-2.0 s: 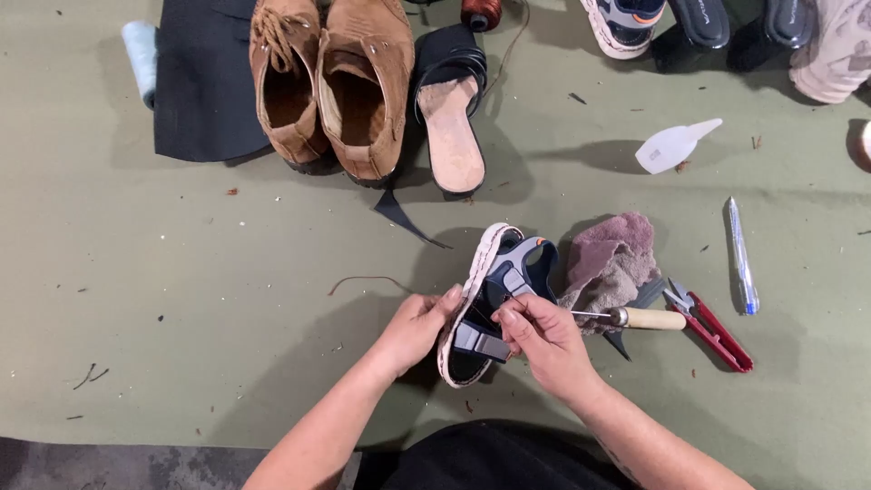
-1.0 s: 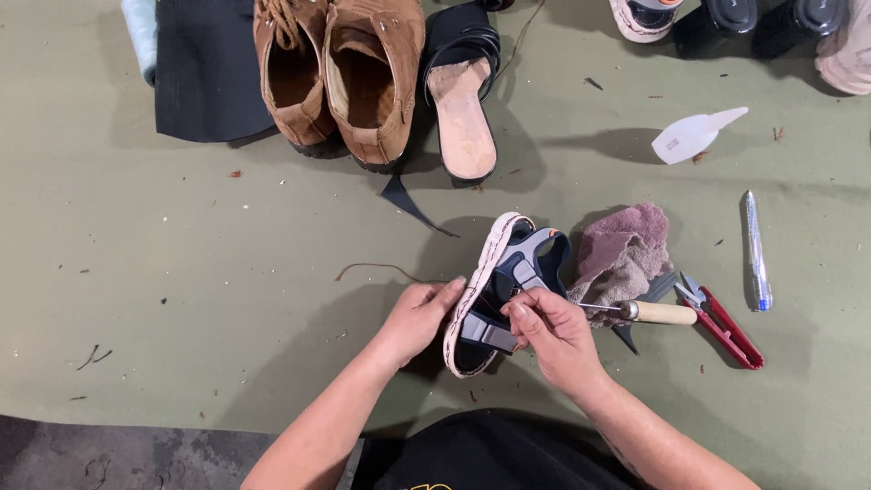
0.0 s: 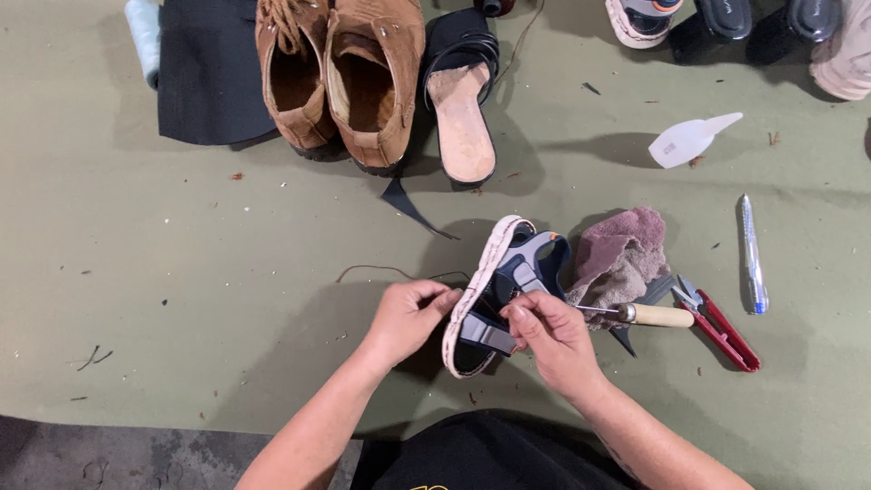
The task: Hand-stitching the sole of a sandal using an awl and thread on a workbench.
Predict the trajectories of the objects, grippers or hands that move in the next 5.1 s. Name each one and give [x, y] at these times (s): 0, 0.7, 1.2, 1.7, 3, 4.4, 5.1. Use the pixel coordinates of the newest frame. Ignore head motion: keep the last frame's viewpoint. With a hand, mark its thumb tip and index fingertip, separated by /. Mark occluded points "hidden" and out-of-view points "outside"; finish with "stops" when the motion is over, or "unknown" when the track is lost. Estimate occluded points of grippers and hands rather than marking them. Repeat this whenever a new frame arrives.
navy and grey child's sandal with white sole: [499, 291] [493, 290] [499, 294] [511, 294] [481, 289] [476, 293] [477, 296]
brown stitching thread: [385, 268] [378, 266] [384, 267] [383, 266] [378, 261] [405, 240] [403, 242]
left hand: [459, 295]/[459, 300] [451, 263]/[461, 268] [464, 272]/[465, 294] [487, 279]/[485, 295] [440, 221]/[447, 230] [377, 244]/[373, 232] [467, 295]/[426, 307]
right hand: [516, 307]/[503, 318] [506, 308]/[495, 319] [516, 308]/[505, 319] [526, 309]/[515, 317] [494, 301]/[484, 314] [582, 354]/[574, 365] [621, 332]/[633, 308]

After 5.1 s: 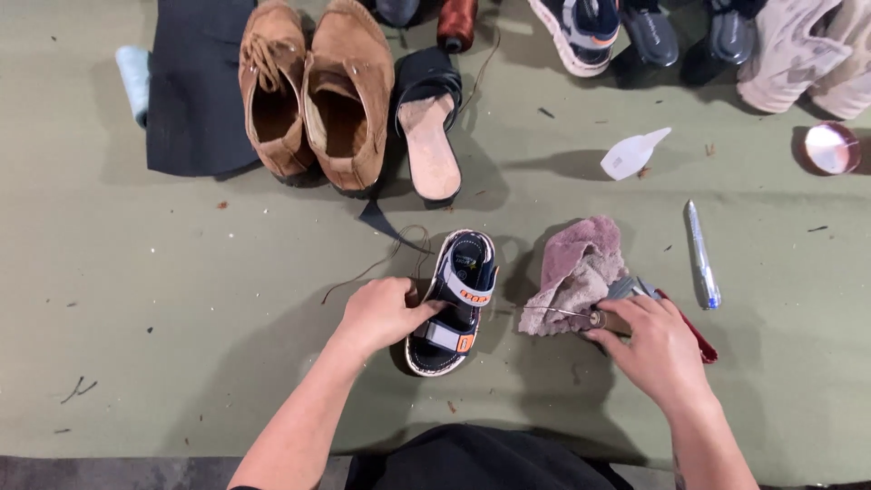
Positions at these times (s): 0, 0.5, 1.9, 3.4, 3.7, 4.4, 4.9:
awl with wooden handle: [608, 321] [650, 310] [472, 311] [470, 314] [468, 313] [464, 313] [458, 309]
left hand: [444, 302]/[406, 316] [419, 300]/[405, 311] [436, 288]/[423, 290] [432, 291]/[419, 295] stops
right hand: [592, 332]/[602, 309] [675, 285]/[638, 274] [479, 328]/[474, 295] [475, 339]/[462, 304] [472, 336]/[460, 306] stops

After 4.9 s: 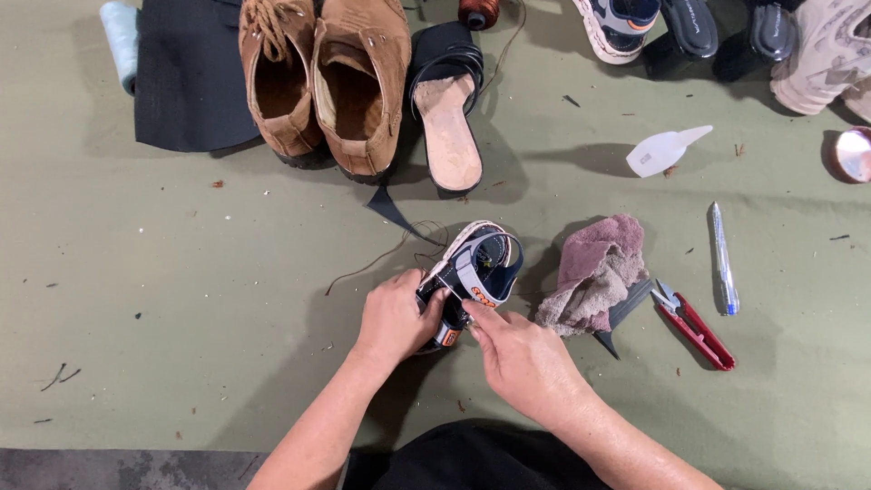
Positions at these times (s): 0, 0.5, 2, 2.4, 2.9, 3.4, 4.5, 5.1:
navy and grey child's sandal with white sole: [467, 284] [464, 283] [479, 312] [478, 310] [467, 309] [470, 304] stops
awl with wooden handle: [470, 309] [462, 305] [507, 339] [505, 337] [492, 341] [485, 347] [483, 349] [488, 354]
left hand: [441, 291]/[424, 288] [440, 293]/[426, 287] [458, 277]/[460, 280] [453, 271]/[454, 279] [439, 291]/[441, 273] [449, 310]/[453, 283] [442, 310]/[446, 287] [442, 306]/[444, 290]
right hand: [480, 333]/[467, 302] [470, 328]/[458, 299] [505, 354]/[499, 316] [503, 352]/[497, 315] [487, 351]/[478, 318] [485, 351]/[472, 327] [479, 358]/[470, 331] [488, 355]/[474, 335]

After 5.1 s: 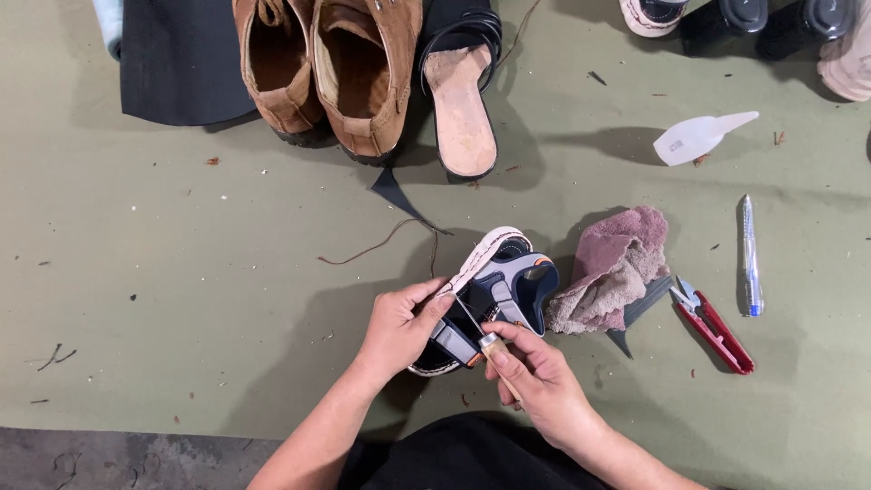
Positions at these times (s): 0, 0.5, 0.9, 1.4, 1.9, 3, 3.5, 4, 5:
awl with wooden handle: [495, 350] [493, 350] [490, 348] [493, 348] [494, 342] [528, 366] [517, 363] [514, 360] [511, 357]
brown stitching thread: [389, 237] [389, 237] [389, 237] [389, 237] [389, 237] [427, 227] stops
left hand: [449, 298]/[452, 280] [453, 304]/[457, 284] [449, 306]/[452, 283] [445, 301]/[448, 279] [446, 301]/[449, 287] [457, 300]/[452, 282] [455, 295]/[454, 288] [454, 292]/[452, 293] [449, 300]/[445, 304]
right hand: [496, 351]/[482, 329] [487, 362]/[482, 330] [484, 362]/[480, 326] [490, 361]/[485, 326] [503, 364]/[493, 326] [532, 376]/[512, 340] [520, 377]/[502, 337] [517, 373]/[503, 332] [511, 372]/[500, 329]

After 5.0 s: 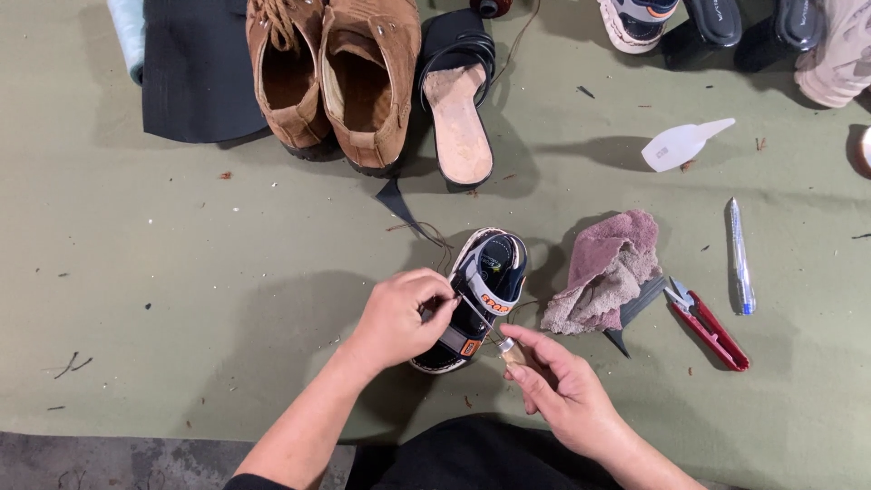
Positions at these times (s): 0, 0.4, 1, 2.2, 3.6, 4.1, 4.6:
navy and grey child's sandal with white sole: [471, 299] [469, 300] [469, 301] [465, 302] [512, 316] [508, 315] [502, 312]
awl with wooden handle: [513, 355] [569, 355] [621, 300] [628, 311] stops
brown stitching thread: [433, 233] [434, 232] [433, 233] [514, 328] [471, 260] stops
left hand: [452, 302]/[448, 305] [434, 302]/[460, 310] [452, 306]/[454, 307] [429, 282]/[426, 284] [497, 299]/[487, 311] [483, 294]/[480, 310] [472, 281]/[479, 295]
right hand: [513, 369]/[502, 328] [572, 375]/[554, 328] [604, 314]/[613, 283] [555, 363]/[559, 332] [502, 356]/[500, 326] [494, 356]/[496, 330] [505, 338]/[503, 320]

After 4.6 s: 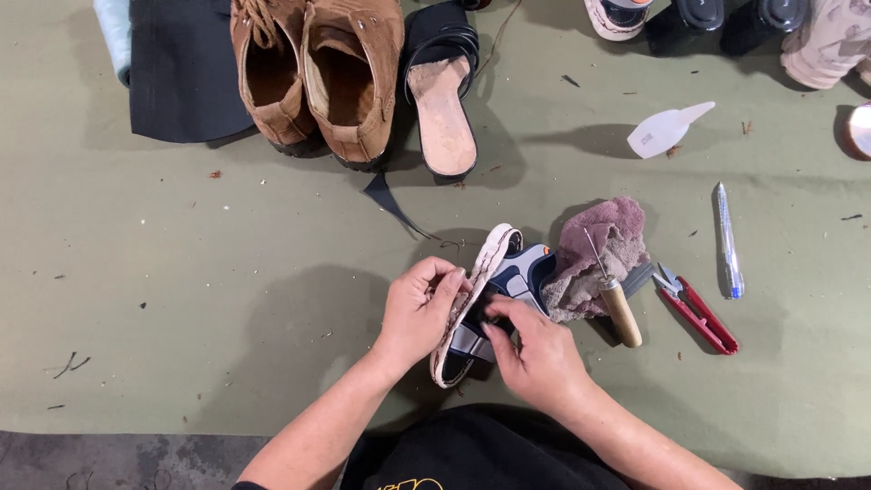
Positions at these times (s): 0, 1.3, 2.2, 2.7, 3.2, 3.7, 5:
navy and grey child's sandal with white sole: [487, 302] [465, 307] [462, 311] [482, 311] [482, 316] [491, 309] [463, 306]
brown stitching thread: [460, 246] [402, 274] [363, 232] [367, 225] [375, 227] [393, 224] [378, 213]
left hand: [457, 273]/[464, 287] [328, 217]/[333, 227] [424, 303]/[404, 337] [448, 297]/[450, 312] [463, 301]/[435, 333] [461, 281]/[447, 324] [429, 255]/[427, 273]
right hand: [492, 328]/[490, 310] [532, 317]/[524, 340] [565, 329]/[545, 345] [598, 327]/[577, 335] [510, 334]/[498, 334] [483, 352]/[481, 344] [477, 322]/[482, 351]

